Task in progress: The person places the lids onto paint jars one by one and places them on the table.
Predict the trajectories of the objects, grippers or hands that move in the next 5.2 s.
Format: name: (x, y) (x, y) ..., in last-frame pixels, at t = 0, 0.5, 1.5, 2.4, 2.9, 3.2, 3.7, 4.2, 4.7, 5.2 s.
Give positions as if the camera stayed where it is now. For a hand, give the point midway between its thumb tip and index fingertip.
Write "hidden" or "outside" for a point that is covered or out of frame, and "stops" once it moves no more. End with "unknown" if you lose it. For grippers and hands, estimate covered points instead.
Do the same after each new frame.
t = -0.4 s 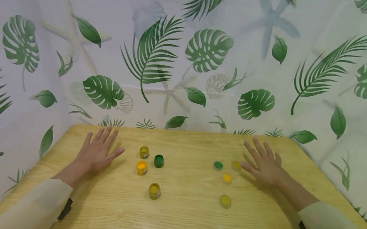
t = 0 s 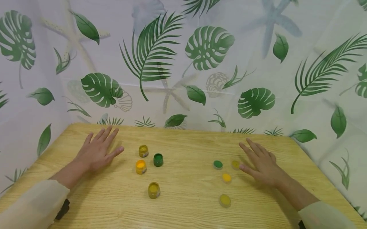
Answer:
bright yellow paint jar: (141, 167) (141, 167) (141, 167) (141, 167) (142, 167) (144, 167) (145, 166) (148, 164) (158, 164) (170, 165)
bright yellow lid: (227, 178) (227, 178) (227, 178) (227, 178) (227, 178) (226, 177) (226, 175) (223, 171) (218, 172) (208, 169)
left hand: (131, 136) (133, 137) (142, 145) (150, 164) (153, 165) (153, 166) (155, 164) (157, 163) (166, 162) (177, 163)
right hand: (241, 151) (239, 154) (238, 162) (233, 166) (227, 171) (226, 174) (227, 172) (224, 168) (219, 167) (211, 166)

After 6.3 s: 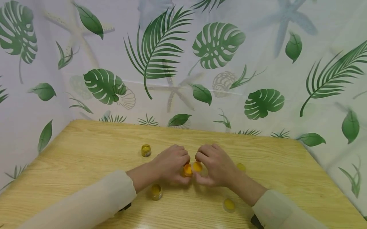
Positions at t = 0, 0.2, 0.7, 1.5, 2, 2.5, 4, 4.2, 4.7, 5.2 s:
bright yellow lid: (197, 167) (195, 168) (193, 171) (189, 167) (188, 168) (189, 169) (190, 169) (191, 169) (191, 166) (190, 165)

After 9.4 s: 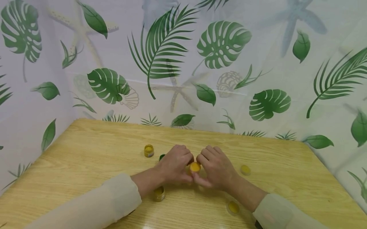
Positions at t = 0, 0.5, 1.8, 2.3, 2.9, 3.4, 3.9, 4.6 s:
bright yellow paint jar: (194, 169) (193, 168) (191, 167) (193, 168) (194, 171) (192, 170) (194, 171) (199, 175)
left hand: (198, 166) (197, 166) (197, 165) (198, 166) (199, 169) (197, 169) (197, 169) (178, 165)
right hand: (202, 163) (199, 163) (199, 162) (200, 163) (202, 167) (198, 165) (200, 166) (209, 168)

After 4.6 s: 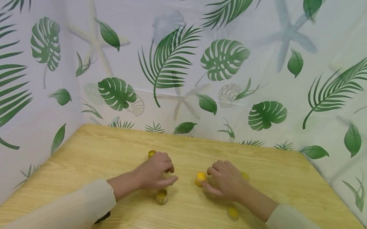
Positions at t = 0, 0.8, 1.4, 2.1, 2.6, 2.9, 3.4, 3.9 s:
olive yellow paint jar: (162, 197) (162, 197) (162, 197) (162, 196) (170, 195) (175, 195) (185, 196) (186, 186)
olive yellow lid: (233, 213) (233, 213) (233, 213) (233, 213) (226, 202) (218, 201) (206, 201) (199, 184)
left hand: (180, 171) (165, 180) (164, 187) (169, 191) (175, 189) (179, 190) (188, 190) (190, 182)
right hand: (210, 174) (229, 190) (235, 202) (233, 206) (226, 196) (220, 196) (209, 194) (204, 179)

